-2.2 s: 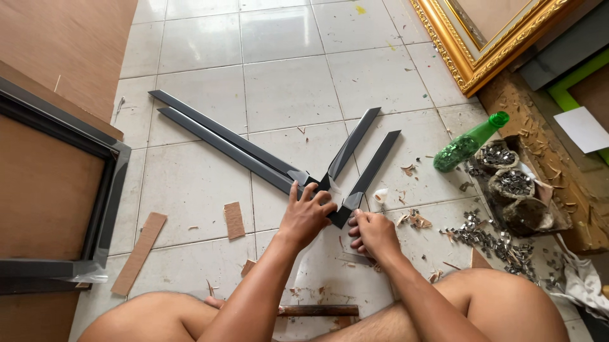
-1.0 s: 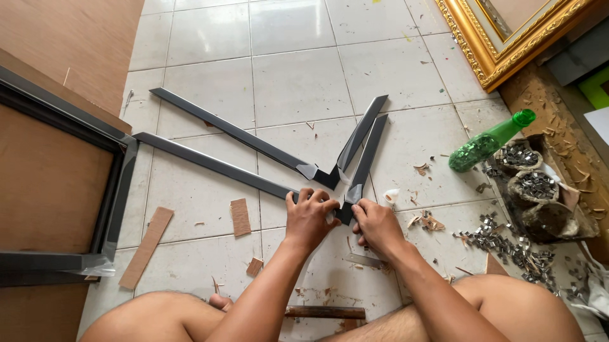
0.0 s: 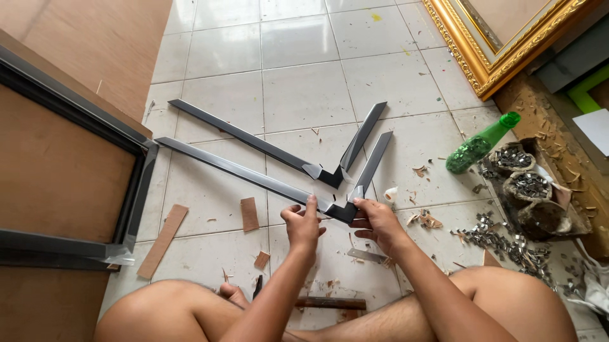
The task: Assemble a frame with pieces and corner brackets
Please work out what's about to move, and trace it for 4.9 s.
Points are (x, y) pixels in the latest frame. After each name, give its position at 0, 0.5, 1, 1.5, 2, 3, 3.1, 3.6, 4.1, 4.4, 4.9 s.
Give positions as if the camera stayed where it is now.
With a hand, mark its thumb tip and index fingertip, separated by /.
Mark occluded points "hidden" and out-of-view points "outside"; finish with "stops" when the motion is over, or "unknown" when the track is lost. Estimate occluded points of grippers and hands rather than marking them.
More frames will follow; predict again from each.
dark gray L-shaped frame half: (255, 178) (251, 139) (261, 100) (257, 102) (270, 94) (278, 93) (283, 92) (294, 93) stops
small white glue bottle: (390, 195) (390, 195) (390, 195) (390, 195) (367, 188) (355, 204) (354, 203) (351, 204) stops
left hand: (313, 196)/(297, 209) (309, 198)/(290, 181) (339, 212)/(332, 169) (327, 205)/(321, 175) (331, 206)/(331, 179) (326, 206)/(331, 178) (327, 207)/(333, 179) stops
right hand: (354, 201)/(351, 207) (342, 210)/(349, 211) (341, 211)/(346, 208) (398, 204)/(412, 184) (356, 186)/(351, 190) (351, 212)/(351, 208) (349, 210)/(350, 209) (348, 210)/(347, 210) stops

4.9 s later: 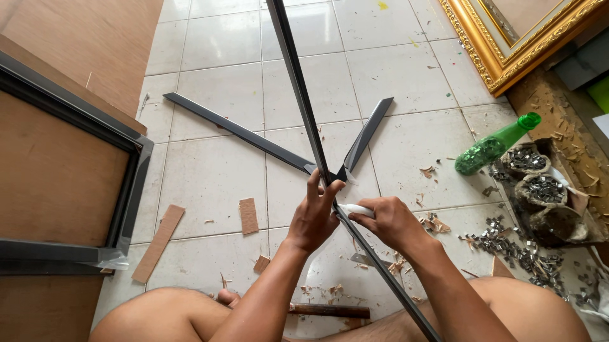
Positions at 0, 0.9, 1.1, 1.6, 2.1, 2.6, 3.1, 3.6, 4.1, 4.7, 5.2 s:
dark gray L-shaped frame half: (300, 90) (301, 90) (300, 91) (280, 91) (211, 116) (214, 117) stops
small white glue bottle: (357, 210) (363, 207) (376, 198) (367, 201) (376, 196) (373, 204) (373, 204) (376, 203) (376, 202) (378, 201) (384, 197)
left hand: (333, 211)/(342, 186) (334, 211)/(342, 187) (333, 211)/(342, 186) (332, 211)/(338, 183) (341, 203)/(336, 187) (335, 199)/(338, 189) (337, 198)/(336, 187) (336, 198)/(335, 187) (342, 199)/(333, 187) (354, 209)/(330, 187) (344, 200)/(331, 185)
right hand: (356, 215)/(354, 218) (357, 212)/(356, 213) (369, 201)/(371, 198) (361, 209)/(360, 204) (362, 196)/(363, 198) (362, 208)/(363, 211) (363, 209)/(364, 213) (367, 208)/(367, 212) (365, 206)/(365, 210) (367, 205)/(366, 209) (375, 199)/(376, 202)

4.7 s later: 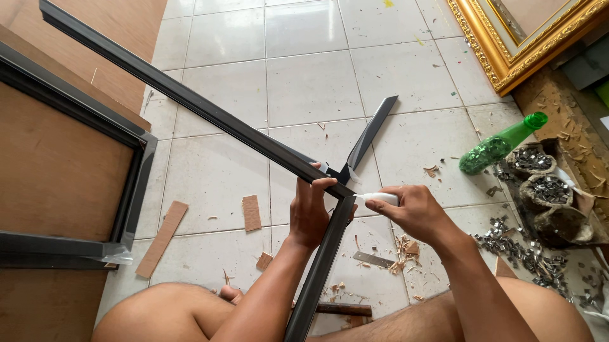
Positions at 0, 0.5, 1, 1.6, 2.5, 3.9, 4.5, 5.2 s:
dark gray L-shaped frame half: (215, 114) (216, 117) (221, 125) (235, 124) (284, 119) (250, 128) (216, 146) (310, 156)
dark gray L-shaped frame half: (290, 152) (290, 152) (290, 152) (290, 152) (290, 152) (235, 117) (217, 111) (217, 111)
small white glue bottle: (381, 199) (386, 195) (407, 191) stops
left hand: (357, 207)/(333, 184) (346, 197)/(334, 182) (344, 198)/(334, 183) (349, 205)/(344, 189) (323, 166)/(297, 157) (345, 199)/(336, 171) (269, 136)/(280, 125) (309, 181)/(310, 146)
right hand: (369, 203)/(369, 206) (377, 197)/(379, 199) (401, 194)/(406, 184) (354, 195)/(363, 191) (389, 178)/(378, 195) (381, 174)/(370, 176) (366, 155)/(363, 161) (300, 179)/(282, 191)

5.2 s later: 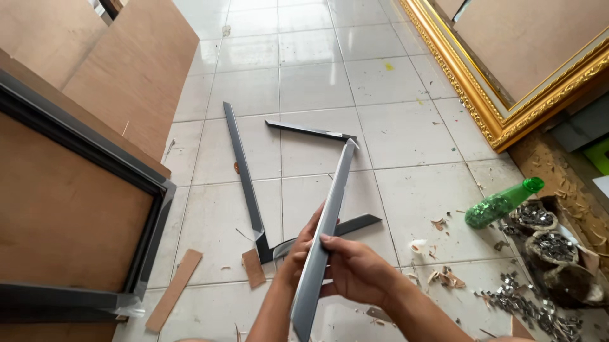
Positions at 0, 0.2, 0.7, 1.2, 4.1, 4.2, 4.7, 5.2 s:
dark gray L-shaped frame half: (330, 214) (348, 174) (353, 138) (363, 174) (367, 187) stops
dark gray L-shaped frame half: (243, 171) (246, 168) (257, 160) (258, 175) (262, 182) stops
left hand: (329, 237)/(328, 202) (328, 253)/(337, 219) (302, 249)/(320, 236) (316, 267)/(319, 255) (315, 241)/(317, 216) (344, 244)/(341, 225) (360, 255)/(371, 258) (347, 244)/(361, 268)
right hand: (322, 237)/(305, 248) (348, 193)/(333, 201) (356, 199)/(352, 208) (366, 257)/(369, 268) (284, 315)/(268, 274) (407, 274)/(413, 244) (379, 278)/(356, 260) (370, 272)/(346, 254)

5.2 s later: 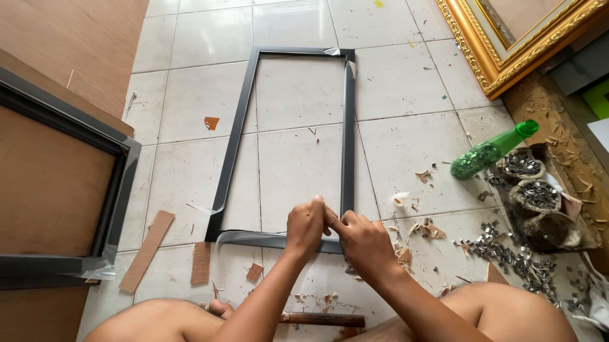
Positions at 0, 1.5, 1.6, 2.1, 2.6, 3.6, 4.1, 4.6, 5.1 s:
left hand: (322, 199)/(337, 222) (332, 207)/(334, 205) (332, 210)/(332, 206) (319, 201)/(327, 207) (325, 202)/(329, 211) (328, 233)/(331, 217) (328, 230)/(334, 216) (334, 221)/(337, 220) (332, 219)/(337, 218)
right hand: (347, 226)/(323, 209) (353, 223)/(331, 211) (351, 224)/(329, 212) (348, 227)/(324, 207) (341, 230)/(335, 208) (352, 217)/(350, 200) (345, 208)/(335, 210) stops

